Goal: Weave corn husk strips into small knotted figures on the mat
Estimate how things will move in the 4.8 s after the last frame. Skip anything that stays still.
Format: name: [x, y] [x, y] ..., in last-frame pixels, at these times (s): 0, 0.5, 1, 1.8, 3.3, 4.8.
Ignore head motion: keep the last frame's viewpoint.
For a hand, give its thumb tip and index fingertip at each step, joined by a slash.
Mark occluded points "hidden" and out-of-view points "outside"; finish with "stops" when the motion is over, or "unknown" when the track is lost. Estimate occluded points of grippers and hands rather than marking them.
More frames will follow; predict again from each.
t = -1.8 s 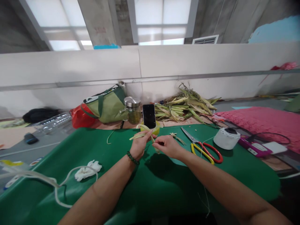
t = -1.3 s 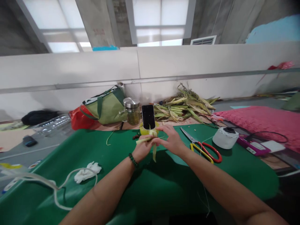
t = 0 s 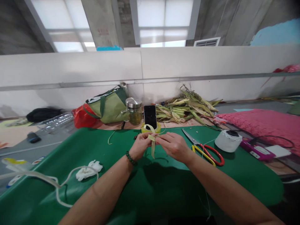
left hand: [160, 135]/[160, 137] [162, 136]/[161, 136] [160, 139]/[161, 133] [162, 141]/[161, 138] [160, 139]/[159, 143] [159, 141]/[155, 146]
right hand: [160, 142]/[154, 140] [160, 142]/[155, 141] [161, 140]/[157, 140] [163, 138]/[158, 137] [156, 139]/[161, 141] [156, 148]/[153, 149]

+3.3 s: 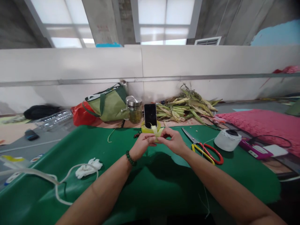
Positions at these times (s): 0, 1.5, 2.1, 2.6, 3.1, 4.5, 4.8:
right hand: [156, 138]/[161, 139] [156, 146]/[153, 147] [158, 142]/[154, 142] [158, 144]/[153, 144] [158, 135]/[163, 138] [160, 144]/[151, 145] [164, 144]/[156, 147]

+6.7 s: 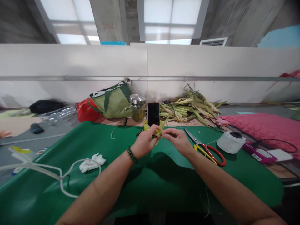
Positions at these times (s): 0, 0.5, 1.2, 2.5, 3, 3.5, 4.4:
left hand: [157, 138]/[161, 132] [159, 135]/[156, 135] [161, 139]/[160, 137] [162, 140]/[161, 139] [160, 138]/[159, 135] stops

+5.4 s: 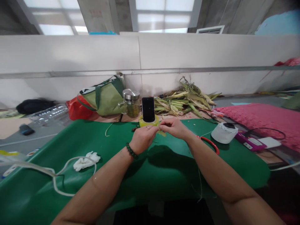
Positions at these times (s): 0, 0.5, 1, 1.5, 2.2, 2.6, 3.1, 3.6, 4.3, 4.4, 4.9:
pale green knotted corn husk strips: [160, 129] [161, 131] [159, 131] [159, 131] [160, 138] [161, 137] [160, 135] [158, 127] [161, 131] [162, 132] [154, 131]
left hand: [156, 130]/[159, 131] [158, 131]/[160, 132] [163, 134]/[163, 136] [164, 136]/[164, 138] [161, 143]/[163, 146] [166, 139]/[164, 143] [164, 139]/[164, 144] [156, 133]/[160, 122] [160, 133]/[163, 132] [160, 133]/[162, 132] [158, 129]/[158, 134]
right hand: [159, 127]/[159, 130] [160, 127]/[161, 130] [160, 127]/[160, 131] [162, 127]/[162, 128] [160, 132]/[162, 136] [158, 131]/[161, 135] [158, 131]/[160, 133] [160, 134]/[161, 134] [161, 131]/[162, 133] [162, 130]/[163, 132] [157, 132]/[158, 135]

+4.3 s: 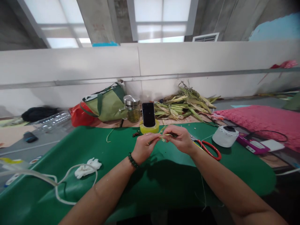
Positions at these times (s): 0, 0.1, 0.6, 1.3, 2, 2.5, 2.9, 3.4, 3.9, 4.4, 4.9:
pale green knotted corn husk strips: [162, 136] [162, 137] [155, 136] [155, 138] [155, 139] [153, 142] [152, 139] [150, 140] [151, 137] [152, 137] [150, 134]
left hand: [160, 138]/[163, 137] [160, 138]/[163, 137] [159, 134]/[159, 139] [161, 135]/[160, 138] [163, 137]/[161, 143] [161, 139]/[158, 143] [162, 139]/[158, 145] [159, 136]/[156, 140] [157, 132]/[153, 140] [157, 131]/[154, 138] [159, 135]/[155, 140]
right hand: [162, 136]/[163, 138] [162, 135]/[163, 137] [157, 137]/[159, 140] [158, 133]/[163, 139] [159, 132]/[164, 139] [160, 129]/[167, 138] [154, 134]/[161, 142] [155, 131]/[161, 141] [156, 141]/[161, 145] [154, 141]/[160, 145] [152, 140]/[156, 146]

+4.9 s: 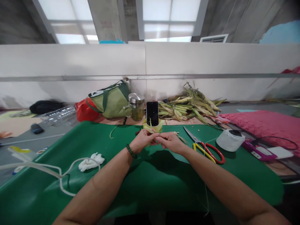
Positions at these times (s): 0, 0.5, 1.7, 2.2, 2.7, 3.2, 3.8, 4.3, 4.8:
pale green knotted corn husk strips: [154, 133] [154, 130] [157, 140] [156, 137] [154, 137] [155, 136] [154, 136] [156, 132] [156, 135]
left hand: [163, 134]/[158, 139] [162, 135]/[157, 138] [163, 144]/[161, 147] [163, 135]/[160, 138] [162, 139]/[157, 142] [160, 138]/[155, 140] [159, 137]/[154, 140] [159, 134]/[157, 134] [162, 138]/[156, 140]
right hand: [155, 139]/[159, 145] [157, 139]/[163, 146] [161, 133]/[164, 139] [156, 139]/[157, 143] [159, 141]/[164, 146] [160, 141]/[165, 145] [160, 141]/[165, 145] [157, 137]/[159, 137] [160, 140]/[165, 144]

